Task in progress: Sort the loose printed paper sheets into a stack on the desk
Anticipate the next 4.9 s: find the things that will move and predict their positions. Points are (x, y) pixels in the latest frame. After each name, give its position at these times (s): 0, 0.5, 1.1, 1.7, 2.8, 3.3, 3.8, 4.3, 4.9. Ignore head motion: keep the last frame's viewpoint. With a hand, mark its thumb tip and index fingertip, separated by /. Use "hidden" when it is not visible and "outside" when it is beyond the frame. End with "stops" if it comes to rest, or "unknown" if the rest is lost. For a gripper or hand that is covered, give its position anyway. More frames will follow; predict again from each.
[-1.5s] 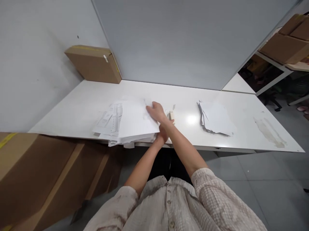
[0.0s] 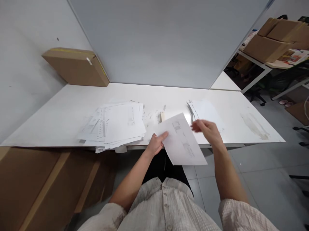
white sheets with a small printed block: (180, 139) (171, 135) (176, 137) (172, 133) (183, 144) (179, 139) (179, 139) (126, 124) (123, 124)
left hand: (168, 132)/(169, 128) (166, 131)/(167, 130) (163, 127)/(167, 130) (167, 127)/(170, 127) (161, 127)/(162, 124) (157, 128)/(164, 120) (157, 129)/(164, 121) unknown
right hand: (198, 120)/(194, 123) (202, 114)/(201, 116) (191, 130)/(190, 133) (186, 128)/(186, 125) (190, 135)/(190, 136) (185, 133)/(187, 136) (188, 132)/(190, 135) (141, 113)/(143, 116) (194, 113)/(202, 109)

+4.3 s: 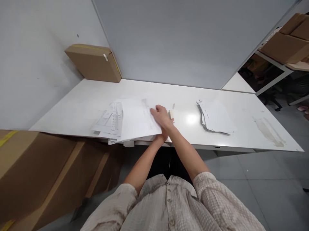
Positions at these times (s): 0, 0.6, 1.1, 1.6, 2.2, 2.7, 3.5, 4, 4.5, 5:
white sheets with printed tables: (215, 117) (217, 114) (213, 116) (186, 134) (179, 131) (179, 133) (179, 134) (191, 122) (184, 123) (185, 129)
right hand: (152, 110)/(154, 113) (204, 113)/(212, 110) (212, 114)/(210, 117) (206, 118)/(203, 121) (209, 115)/(207, 115) (211, 116)/(208, 117) (191, 125)/(190, 129) (200, 121)/(198, 118) (194, 122)/(192, 121) (196, 125)/(195, 126)

